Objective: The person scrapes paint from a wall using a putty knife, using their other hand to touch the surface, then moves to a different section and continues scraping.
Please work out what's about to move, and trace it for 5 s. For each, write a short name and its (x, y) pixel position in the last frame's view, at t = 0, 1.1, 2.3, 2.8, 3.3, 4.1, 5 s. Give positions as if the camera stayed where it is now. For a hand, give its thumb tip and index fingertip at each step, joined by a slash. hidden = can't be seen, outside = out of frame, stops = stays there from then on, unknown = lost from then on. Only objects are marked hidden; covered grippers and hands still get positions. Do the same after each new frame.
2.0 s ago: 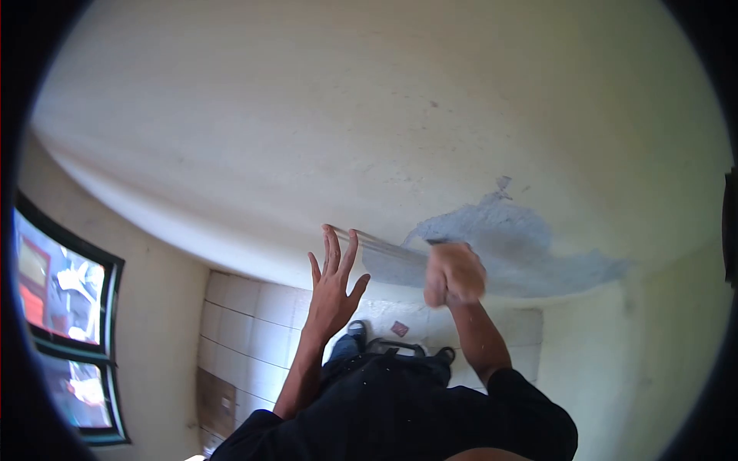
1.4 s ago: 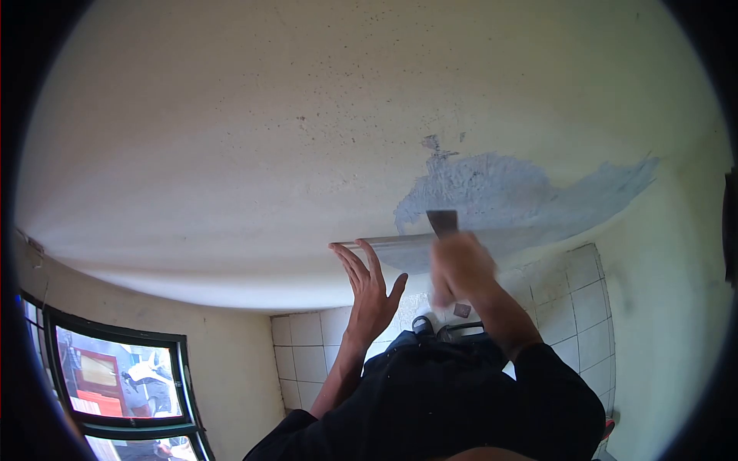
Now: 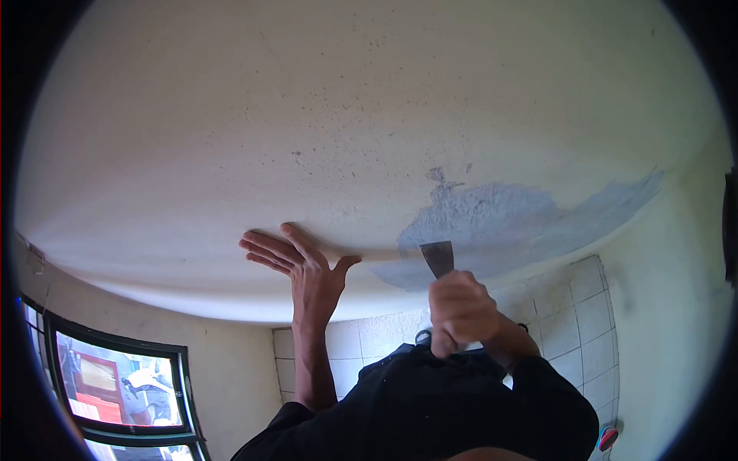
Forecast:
metal putty knife: (442, 267) (435, 281) (409, 268) (419, 269) (408, 278) (420, 282) (410, 277)
right hand: (429, 325)/(454, 328) (428, 343)/(453, 346) (393, 310)/(411, 320) (407, 316)/(423, 319) (393, 322)/(422, 329) (409, 338)/(434, 344) (394, 327)/(417, 330)

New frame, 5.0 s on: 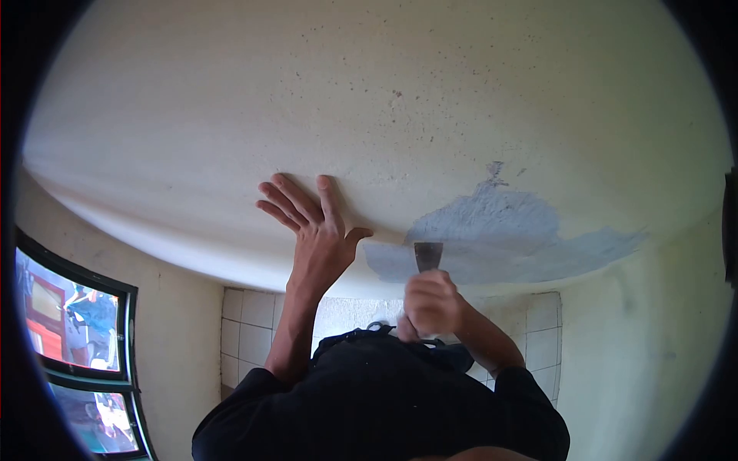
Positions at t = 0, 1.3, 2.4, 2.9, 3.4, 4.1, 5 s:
metal putty knife: (428, 263) (407, 266) (406, 266) (417, 259) (409, 268) (410, 253) (414, 250)
right hand: (399, 310)/(423, 317) (368, 305)/(393, 312) (374, 311)/(401, 319) (375, 287)/(396, 296) (372, 311)/(403, 316) (371, 288)/(397, 296) (376, 292)/(400, 301)

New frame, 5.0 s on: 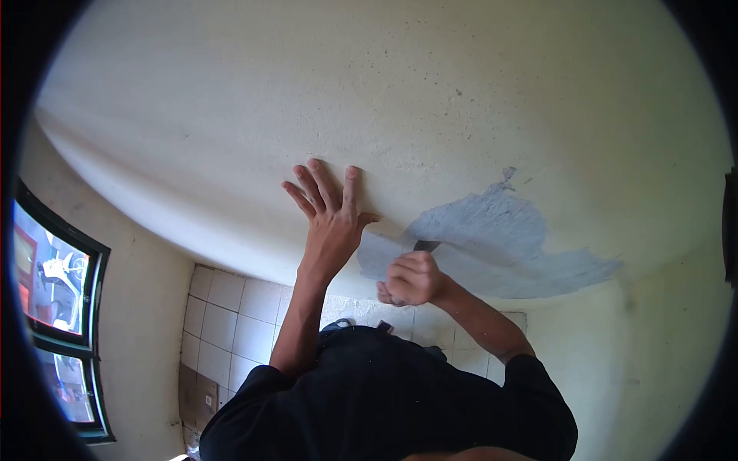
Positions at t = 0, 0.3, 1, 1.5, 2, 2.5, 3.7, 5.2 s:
metal putty knife: (423, 249) (433, 249) (443, 297) (417, 308) (424, 303) (429, 320) (443, 299) (411, 258)
left hand: (371, 212)/(346, 163) (373, 213)/(346, 166) (380, 223)/(342, 172) (383, 225)/(351, 173) (403, 307)/(416, 266) (406, 314)/(421, 295) (439, 281)/(438, 286) (320, 179)/(333, 183)
right hand: (383, 283)/(404, 294) (399, 260)/(416, 274) (473, 272)/(460, 288) (486, 287)/(466, 297) (489, 291)/(472, 292) (493, 320)/(478, 316) (459, 328)/(450, 313) (398, 270)/(421, 257)

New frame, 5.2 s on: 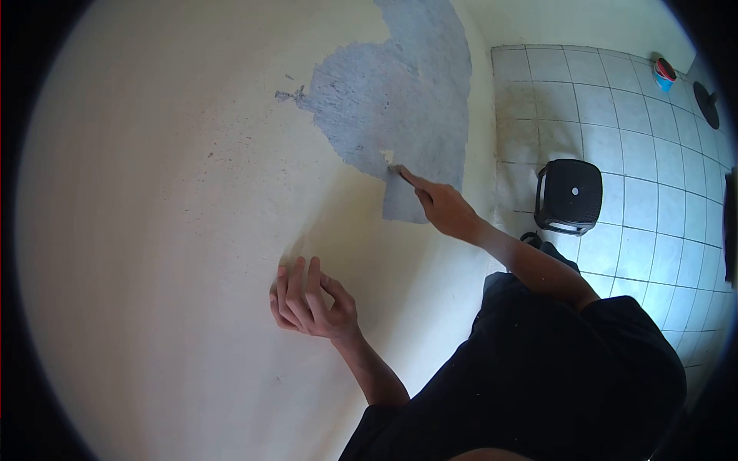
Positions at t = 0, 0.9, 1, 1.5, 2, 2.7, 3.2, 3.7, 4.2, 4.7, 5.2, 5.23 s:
metal putty knife: (406, 177) (401, 173) (401, 172) (405, 162) (405, 174) (403, 138) (406, 169) (406, 161) (405, 166) (406, 164) (407, 175) (406, 174)
left hand: (313, 273)/(314, 261) (308, 277)/(307, 264) (306, 275)/(305, 263) (302, 277)/(301, 267) (308, 286)/(305, 275) (305, 287)/(300, 275) (308, 282)/(301, 271) (309, 283)/(303, 274) (307, 280)/(298, 270) (310, 281)/(303, 270) stops
right hand: (419, 189)/(404, 168) (414, 192)/(400, 164) (416, 191)/(403, 163) (420, 179)/(404, 153) (420, 194)/(406, 167) (419, 155)/(403, 128) (421, 191)/(407, 164) (419, 183)/(407, 155) (420, 186)/(405, 160) (422, 180)/(407, 157) (418, 189)/(404, 164) (419, 185)/(404, 161)

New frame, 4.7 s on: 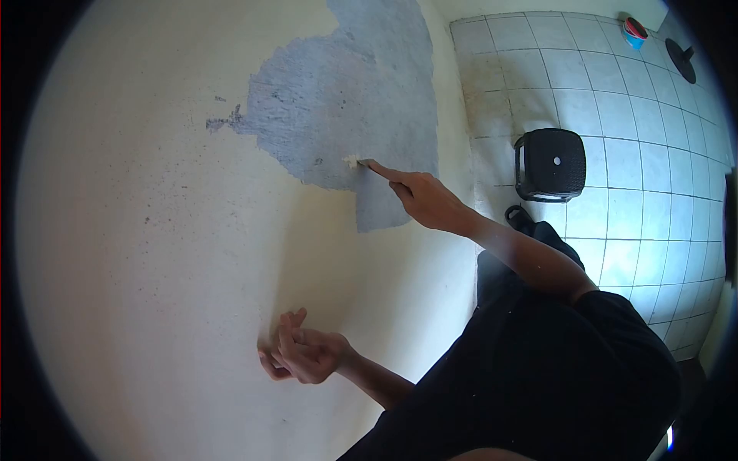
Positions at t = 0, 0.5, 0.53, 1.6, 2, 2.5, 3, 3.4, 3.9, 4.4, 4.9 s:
metal putty knife: (375, 169) (377, 181) (377, 181) (376, 164) (376, 160) (377, 167) (376, 168) (375, 166) (366, 137) (380, 150) (376, 167)
right hand: (395, 185)/(375, 161) (392, 195)/(372, 170) (393, 191)/(372, 166) (395, 180)/(375, 154) (392, 177)/(373, 150) (393, 184)/(376, 159) (393, 184)/(375, 162) (392, 179)/(372, 157) (376, 148)/(359, 116) (389, 159)/(374, 138) (393, 181)/(372, 163)

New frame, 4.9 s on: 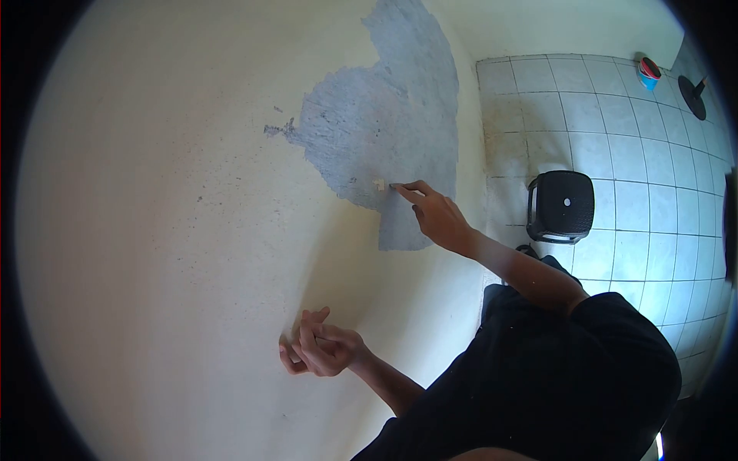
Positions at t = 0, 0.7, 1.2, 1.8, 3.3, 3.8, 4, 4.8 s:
metal putty knife: (402, 192) (399, 188) (395, 170) (398, 192) (403, 189) (397, 166) (397, 169) (398, 205)
right hand: (416, 207)/(399, 188) (418, 208)/(397, 184) (417, 191)/(394, 163) (404, 203)/(394, 184) (406, 200)/(395, 179) (402, 175)/(392, 160) (400, 178)/(390, 164) (404, 214)/(393, 192)

